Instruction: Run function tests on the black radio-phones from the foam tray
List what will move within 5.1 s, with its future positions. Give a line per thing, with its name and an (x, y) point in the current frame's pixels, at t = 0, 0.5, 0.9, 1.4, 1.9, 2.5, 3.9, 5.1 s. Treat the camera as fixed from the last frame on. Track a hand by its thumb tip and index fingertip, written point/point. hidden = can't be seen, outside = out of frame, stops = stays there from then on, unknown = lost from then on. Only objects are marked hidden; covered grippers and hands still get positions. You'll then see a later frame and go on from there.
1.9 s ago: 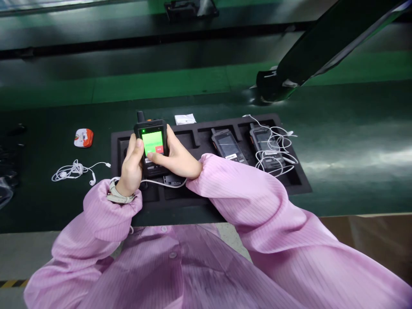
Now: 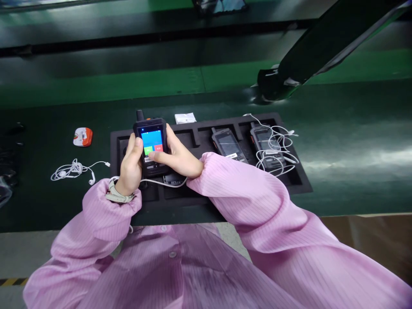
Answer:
left hand: (137, 136)/(149, 133) (139, 136)/(150, 133) (138, 137)/(150, 134) (139, 134)/(152, 134) (144, 138)/(152, 137) (143, 140)/(151, 140) (142, 136)/(145, 144) (142, 136)/(146, 143)
right hand: (148, 154)/(147, 130) (154, 149)/(149, 133) (156, 141)/(147, 129) (152, 141)/(151, 138) (150, 139)/(147, 133) (149, 140)/(147, 135) (148, 151)/(145, 138) (146, 151)/(145, 138)

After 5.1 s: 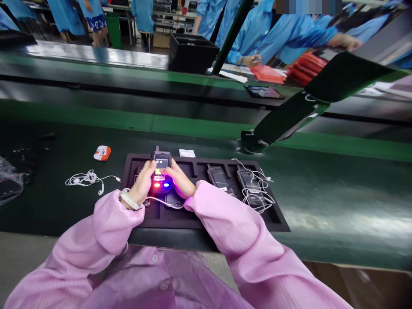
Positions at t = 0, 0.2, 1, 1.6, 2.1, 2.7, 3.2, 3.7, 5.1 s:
left hand: (159, 158)/(159, 164) (159, 158)/(159, 164) (159, 158)/(160, 163) (160, 157)/(160, 162) (160, 156)/(162, 159) (160, 160)/(165, 159) (161, 167)/(165, 163) (157, 160)/(164, 162) (158, 157)/(163, 160)

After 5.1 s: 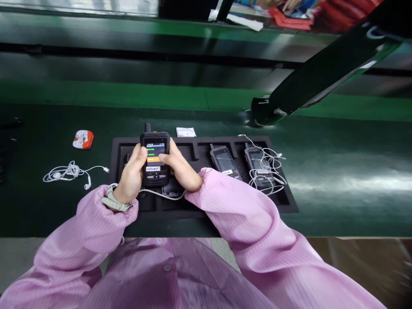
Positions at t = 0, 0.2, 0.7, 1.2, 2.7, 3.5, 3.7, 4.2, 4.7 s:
right hand: (156, 156)/(153, 140) (159, 154)/(152, 140) (155, 159)/(152, 140) (159, 153)/(153, 142) (161, 142)/(152, 140) (158, 155)/(152, 142) (157, 159)/(153, 142) (156, 157)/(152, 141) (156, 154)/(153, 143)

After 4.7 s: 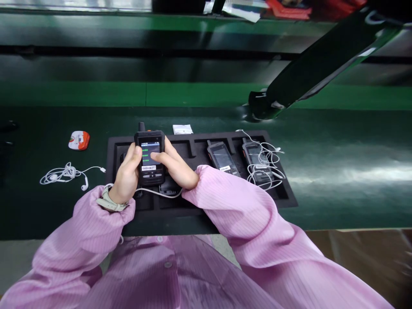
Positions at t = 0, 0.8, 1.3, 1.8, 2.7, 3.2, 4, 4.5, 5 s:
right hand: (150, 153)/(148, 142) (150, 157)/(148, 143) (154, 144)/(146, 139) (147, 163)/(146, 138) (151, 163)/(148, 143) (146, 164)/(146, 138) (151, 150)/(148, 142) (149, 152)/(148, 143) (154, 145)/(147, 140)

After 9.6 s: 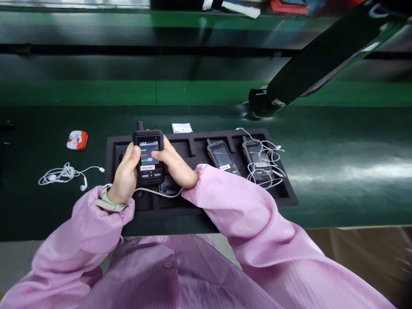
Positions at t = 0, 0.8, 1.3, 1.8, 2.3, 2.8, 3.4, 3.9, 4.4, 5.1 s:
black radio-phone with antenna: (149, 157) (149, 157) (149, 157) (149, 157) (149, 157) (149, 157) (149, 157) (133, 147) (128, 138) (170, 136)
left hand: (138, 142)/(149, 141) (138, 142)/(149, 142) (138, 142)/(149, 142) (138, 143)/(149, 141) (137, 143)/(150, 141) (138, 142)/(149, 142) (137, 143)/(149, 140) (119, 134)/(138, 131) (113, 123)/(126, 121) (162, 112)/(164, 119)
right hand: (150, 152)/(145, 140) (151, 150)/(145, 141) (151, 152)/(144, 139) (151, 149)/(145, 139) (152, 149)/(146, 141) (151, 149)/(147, 143) (152, 150)/(147, 143) (142, 159)/(138, 126) (147, 137)/(130, 141) (191, 153)/(170, 153)

